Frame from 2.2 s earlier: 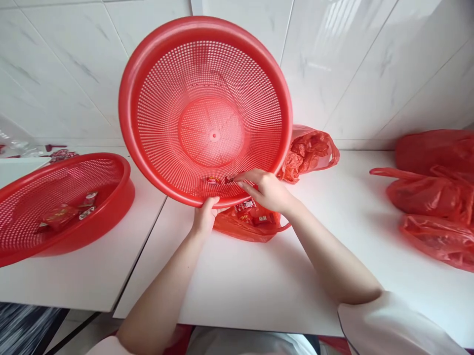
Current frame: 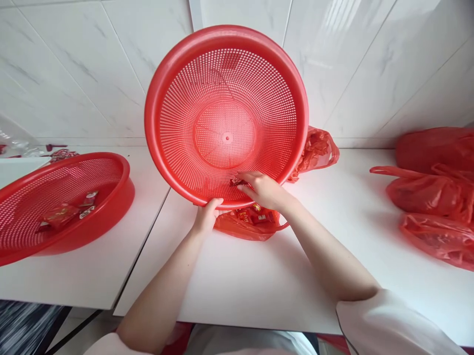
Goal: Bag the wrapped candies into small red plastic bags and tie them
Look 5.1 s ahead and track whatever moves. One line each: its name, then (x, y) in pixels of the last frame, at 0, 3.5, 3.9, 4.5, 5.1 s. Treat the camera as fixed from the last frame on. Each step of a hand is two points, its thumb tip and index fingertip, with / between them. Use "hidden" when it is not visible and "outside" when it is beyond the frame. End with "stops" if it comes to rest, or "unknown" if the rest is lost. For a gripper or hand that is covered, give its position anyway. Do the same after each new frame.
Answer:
red plastic colander basket: (227, 120) (27, 215) (31, 189) stops
small red plastic bag: (248, 221) (248, 221) (248, 221) (242, 194) (268, 161)
right hand: (240, 187)/(235, 180) (117, 219)/(119, 199) (166, 221)/(157, 203) (306, 181)/(298, 186) (262, 130)/(257, 138)

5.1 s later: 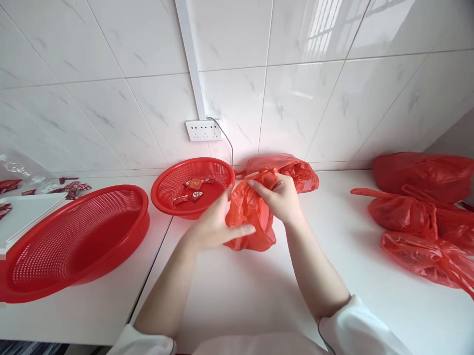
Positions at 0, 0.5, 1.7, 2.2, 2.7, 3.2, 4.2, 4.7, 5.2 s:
small red plastic bag: (250, 215) (238, 211) (237, 236) (225, 240) (227, 217) (231, 228) (234, 217) (232, 216) (251, 227)
left hand: (253, 221)/(248, 189) (227, 193)/(226, 189) (249, 223)/(254, 214) (232, 206)/(245, 214) (229, 204)/(234, 192) (231, 213)/(229, 208) (230, 208)/(236, 208) (197, 191)/(200, 208) (224, 208)/(228, 210)
right hand: (249, 182)/(247, 185) (271, 184)/(287, 157) (239, 223)/(226, 214) (246, 210)/(244, 217) (242, 224)/(250, 233) (237, 223)/(223, 202) (250, 194)/(249, 191) (264, 197)/(259, 191) (276, 202)/(274, 202)

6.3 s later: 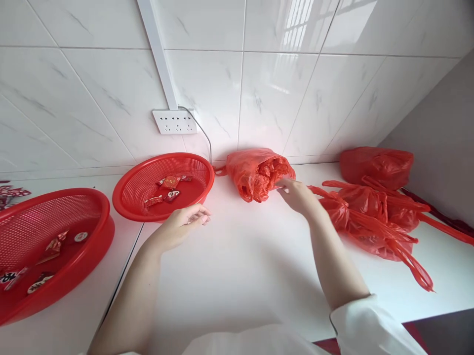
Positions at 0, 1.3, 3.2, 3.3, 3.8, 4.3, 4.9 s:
small red plastic bag: hidden (192, 236) (203, 248) (211, 239) (215, 250) (211, 247) (211, 252)
left hand: (207, 216)/(210, 218) (188, 197)/(190, 199) (216, 255)/(219, 256) (201, 252)/(210, 245) (204, 261)/(203, 252) (200, 256)/(202, 237) (178, 217)/(179, 214)
right hand: (288, 191)/(282, 187) (267, 146)/(265, 142) (226, 245)/(218, 251) (219, 244)/(219, 244) (223, 241)/(219, 238) (229, 258)/(217, 227) (204, 250)/(192, 239)

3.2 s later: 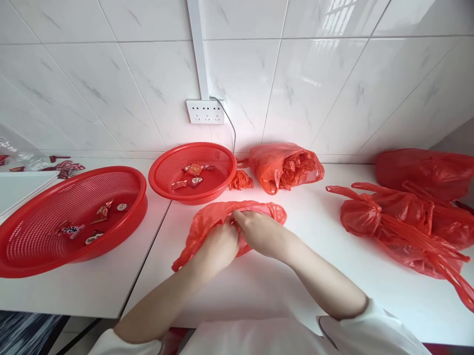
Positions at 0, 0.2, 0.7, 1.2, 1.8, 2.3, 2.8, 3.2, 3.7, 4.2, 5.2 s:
red plastic colander basket: (193, 173) (193, 173) (193, 173) (193, 173) (191, 169) (207, 155) (227, 156) (218, 156) (223, 156) (211, 154) (235, 160)
small red plastic bag: (226, 225) (232, 221) (235, 231) (231, 228) stops
red square snack packet: (195, 170) (195, 170) (195, 170) (195, 170) (195, 170) (195, 170) (195, 170) (195, 170) (195, 170) (195, 170) (241, 190)
candy with round white label: (196, 180) (196, 180) (196, 180) (196, 180) (196, 180) (209, 188) (224, 197) (237, 205) (241, 226) stops
left hand: (236, 234)/(238, 236) (222, 230)/(229, 226) (223, 239)/(222, 232) (220, 234)/(222, 218) (203, 197)/(204, 195) (212, 205)/(217, 204) (222, 211)/(226, 204) (219, 208)/(224, 201) (223, 210)/(226, 203) (216, 207)/(220, 200) (223, 212)/(226, 203)
right hand: (248, 225)/(239, 230) (239, 227)/(238, 227) (242, 224)/(238, 222) (247, 241)/(236, 211) (228, 226)/(217, 215) (243, 209)/(234, 205) (225, 218)/(223, 199) (239, 205)/(227, 204) (237, 194)/(229, 188) (233, 205)/(222, 200) (242, 194)/(239, 183)

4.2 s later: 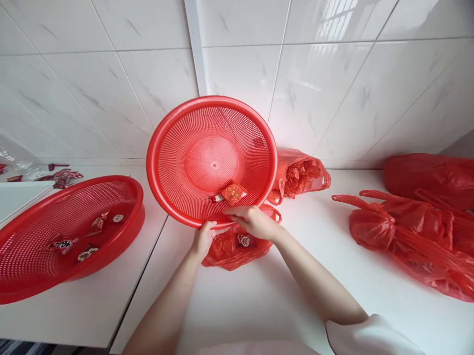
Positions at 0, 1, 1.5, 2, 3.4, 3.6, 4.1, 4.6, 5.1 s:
red plastic colander basket: (212, 163) (237, 168) (234, 167) (230, 166) (238, 162) (213, 154) (218, 157) (220, 165) (220, 165)
red square snack packet: (233, 193) (243, 200) (250, 194) (255, 192) hidden hidden hidden hidden hidden
small dark red and white candy: (218, 198) (218, 198) (218, 198) (218, 198) (235, 213) (234, 215) (228, 233) stops
small gold and red candy: hidden hidden hidden hidden hidden (231, 196) (229, 198) (233, 221) (240, 204)
left hand: (218, 220)/(222, 212) (224, 225)/(228, 214) (222, 224)/(227, 216) (221, 223)/(227, 217) (224, 225)/(227, 217) (214, 219)/(219, 212) (209, 219)/(212, 213) stops
right hand: (236, 218)/(224, 213) (245, 204)/(241, 192) (252, 189)/(246, 193) (247, 198)/(246, 191) (237, 217)/(229, 206) (238, 219)/(226, 207) (240, 207)/(232, 200) (237, 227)/(226, 221) (246, 208)/(240, 200)

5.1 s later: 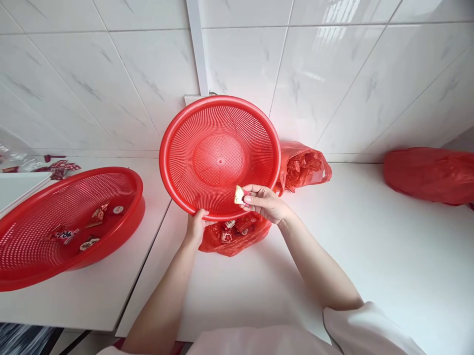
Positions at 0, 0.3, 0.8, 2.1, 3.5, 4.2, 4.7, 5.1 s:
red plastic colander basket: (70, 227) (70, 227) (70, 227) hidden hidden (186, 176) stops
red plastic colander basket: (220, 158) (224, 158) (220, 161) (293, 54) (2, 310) (44, 242) (40, 244) (40, 244)
small red plastic bag: (235, 236) (235, 236) (235, 236) (235, 236) (235, 236) (235, 236) (235, 236) (234, 226)
small gold and red candy: (241, 196) (239, 194) (227, 212) hidden hidden hidden hidden hidden
right hand: (246, 200)/(240, 193) (243, 200)/(242, 193) (238, 210)/(229, 203) (292, 185)/(315, 173) (120, 300)/(122, 271) (117, 244)/(117, 215) (215, 214)/(209, 207) (280, 201)/(278, 202)

